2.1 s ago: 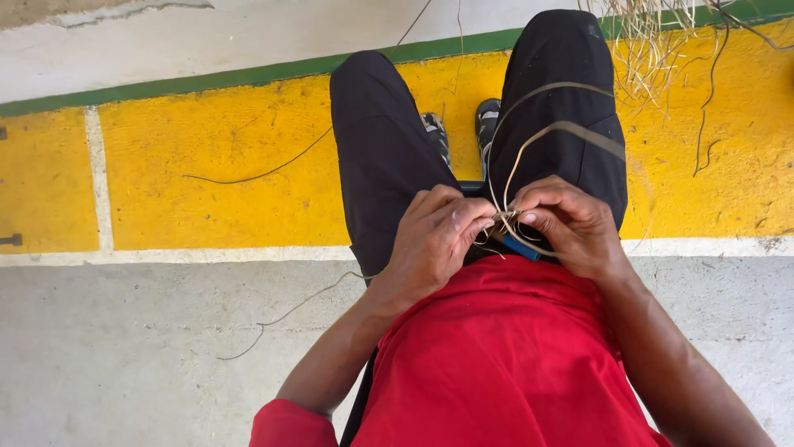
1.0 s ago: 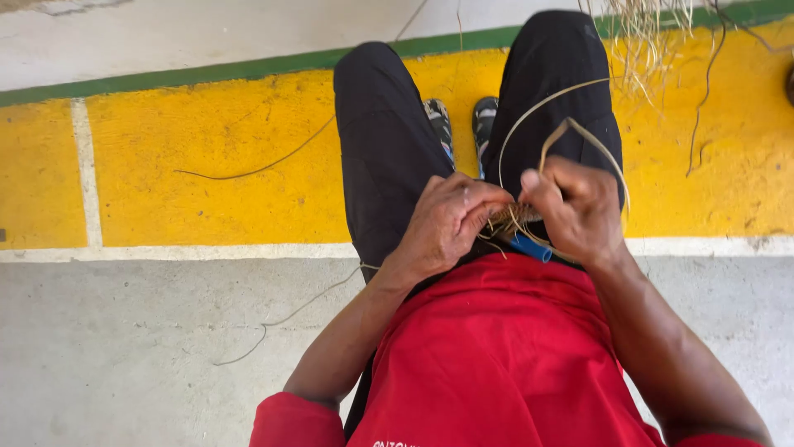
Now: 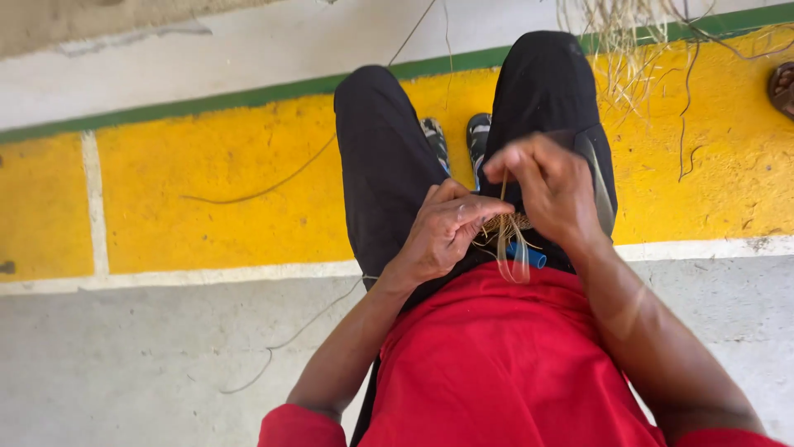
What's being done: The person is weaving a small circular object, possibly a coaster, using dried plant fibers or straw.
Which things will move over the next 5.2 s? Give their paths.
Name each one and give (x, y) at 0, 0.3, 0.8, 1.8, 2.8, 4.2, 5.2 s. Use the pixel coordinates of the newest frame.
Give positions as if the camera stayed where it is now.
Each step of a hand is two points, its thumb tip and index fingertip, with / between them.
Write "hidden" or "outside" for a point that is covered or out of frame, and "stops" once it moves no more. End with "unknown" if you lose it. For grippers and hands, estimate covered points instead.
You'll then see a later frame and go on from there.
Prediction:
small round woven coaster: (499, 225) (502, 226) (493, 221) (491, 218) (486, 219) (498, 235) (487, 237)
pale weaving fiber strand: (504, 189) (500, 140) (537, 167) (545, 155) (507, 63) (491, 170) (585, 256)
left hand: (493, 221)/(508, 207) (488, 223)/(505, 211) (480, 204)/(489, 197) (470, 189)/(495, 193) (483, 201)/(492, 189) (481, 233)/(497, 214) (464, 253)/(457, 232)
right hand: (513, 147)/(505, 161) outside/(502, 4) (741, 104)/(740, 100) (594, 228)/(581, 224) (503, 207)/(510, 208) outside (515, 230)/(512, 221)

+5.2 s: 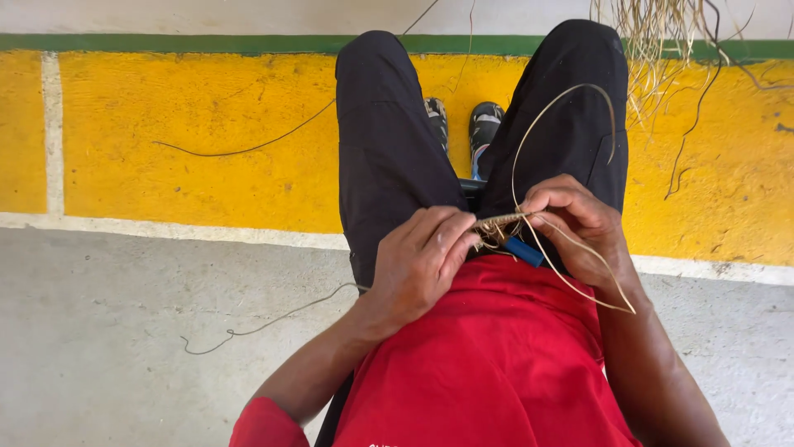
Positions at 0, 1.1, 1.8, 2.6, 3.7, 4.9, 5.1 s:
small round woven coaster: (499, 223) (504, 209) (508, 209) (510, 211) (511, 222) (509, 211) (510, 212)
pale weaving fiber strand: (595, 257) (594, 272) (584, 199) (550, 99) (588, 137) (605, 106) (551, 84)
left hand: (474, 238)/(472, 214) (504, 190)/(497, 185) (504, 192)/(505, 185) (501, 200)/(519, 189) (502, 195)/(506, 184) (501, 182)/(507, 181) (498, 191)/(508, 181)
right hand: (526, 221)/(526, 210) (526, 199)/(522, 188) (546, 158)/(552, 163) outside/(588, 9) outside (599, 240)/(602, 233) (540, 213)/(548, 208)

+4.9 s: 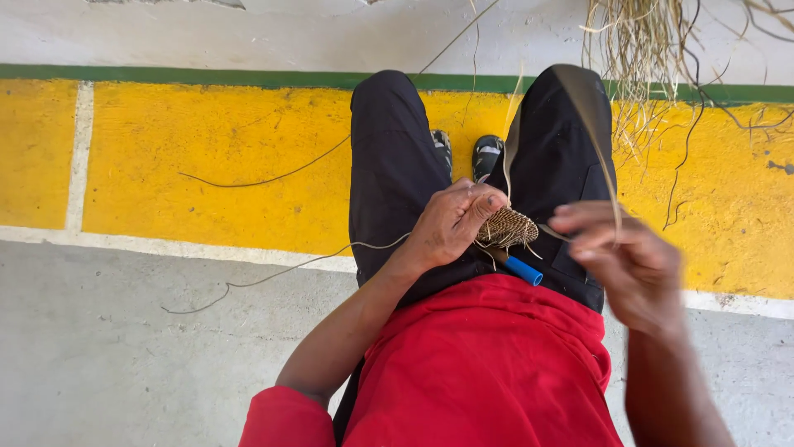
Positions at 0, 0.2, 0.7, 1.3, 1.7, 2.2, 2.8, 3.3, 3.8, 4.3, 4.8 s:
small round woven coaster: (506, 227) (507, 228) (505, 224) (496, 225) (500, 241) (513, 246) (491, 244) (501, 238) (507, 234) stops
pale weaving fiber strand: (589, 130) (542, 112) (554, 72) (519, 84) (497, 323) (518, 187) (559, 221) (605, 129) (572, 126) (594, 239) (524, 134)
left hand: (498, 199)/(503, 200) (496, 209)/(505, 200) (496, 207)/(508, 196) (495, 209)/(507, 196) (478, 235)/(509, 210) (492, 258)/(530, 242) (475, 254)/(475, 238) (499, 225)/(506, 215) (501, 214)/(507, 210) (501, 215)/(519, 211) (499, 217)/(521, 212)
right hand: (589, 250)/(591, 243) (535, 227)/(542, 222) (520, 223)/(530, 218) (507, 221)/(516, 214) (517, 218)/(515, 211) (555, 101)/(549, 105) (511, 268)/(516, 252) (522, 240)/(518, 231) (524, 188)/(520, 211) (543, 194)/(528, 197) (592, 69)/(571, 88)

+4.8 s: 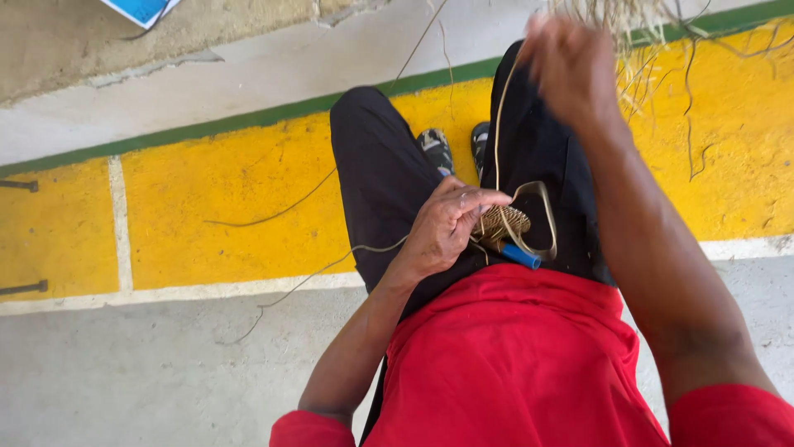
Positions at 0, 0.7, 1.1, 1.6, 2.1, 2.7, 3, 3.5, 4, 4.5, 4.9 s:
pale weaving fiber strand: (499, 118) hidden hidden (469, 88) (515, 56) (425, 107) (450, 98) (481, 97) (551, 251) (504, 141) (564, 206)
left hand: (485, 206)/(506, 197) (487, 220)/(511, 209) (485, 192)/(493, 188) (480, 191)/(490, 191) (480, 189)/(493, 189) (489, 199)/(497, 185) (489, 200)/(496, 184) (489, 202)/(496, 186) (483, 223)/(496, 204) (490, 216)/(503, 201) (487, 200)/(496, 190)

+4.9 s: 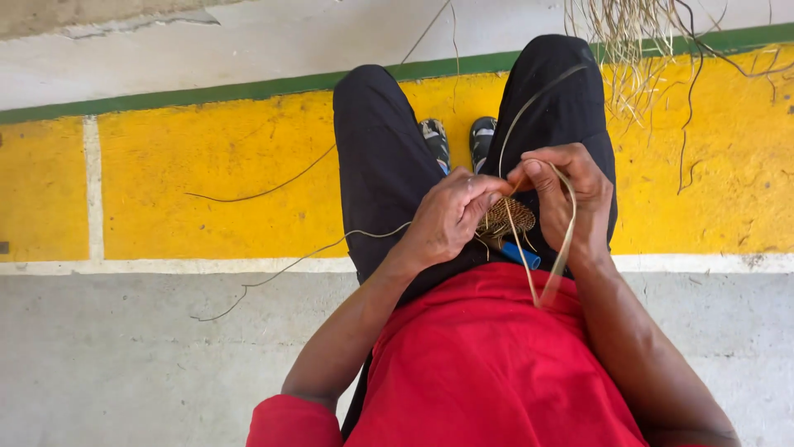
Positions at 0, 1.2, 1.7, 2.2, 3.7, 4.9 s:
pale weaving fiber strand: (572, 211) (558, 217) hidden hidden (527, 67) (561, 257)
left hand: (494, 198)/(504, 189) (485, 198)/(504, 188) (497, 208)/(511, 203) (485, 183)/(491, 183) (487, 192)/(499, 177) (482, 202)/(495, 192)
right hand: (525, 167)/(524, 163) (514, 162)/(504, 168) unknown

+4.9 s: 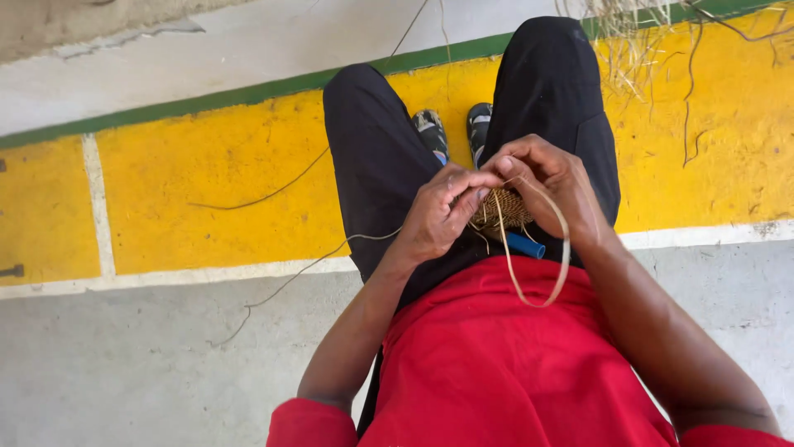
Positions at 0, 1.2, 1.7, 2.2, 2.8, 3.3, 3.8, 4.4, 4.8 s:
small round woven coaster: (501, 207) (514, 208) (485, 195) (484, 195) (494, 207) (481, 215) (480, 205) (487, 208) (494, 224)
pale weaving fiber strand: (566, 242) (479, 109) (493, 157) (495, 283) (496, 269) (511, 247) (517, 192) (588, 217) (634, 225)
left hand: (483, 191)/(495, 181) (489, 185)/(499, 179) (464, 188)/(478, 178) (481, 219)/(489, 212) (480, 217)/(480, 199) (464, 230)/(453, 205) (445, 207)/(444, 201) (464, 205)/(460, 197) (476, 229)/(467, 214)
right hand: (503, 163)/(494, 163) outside (524, 110)/(515, 113) (509, 218)/(513, 204) (506, 224)/(510, 209) (505, 220)/(507, 207) (512, 207)/(511, 202) (519, 206)/(510, 192) (532, 217)/(520, 210)

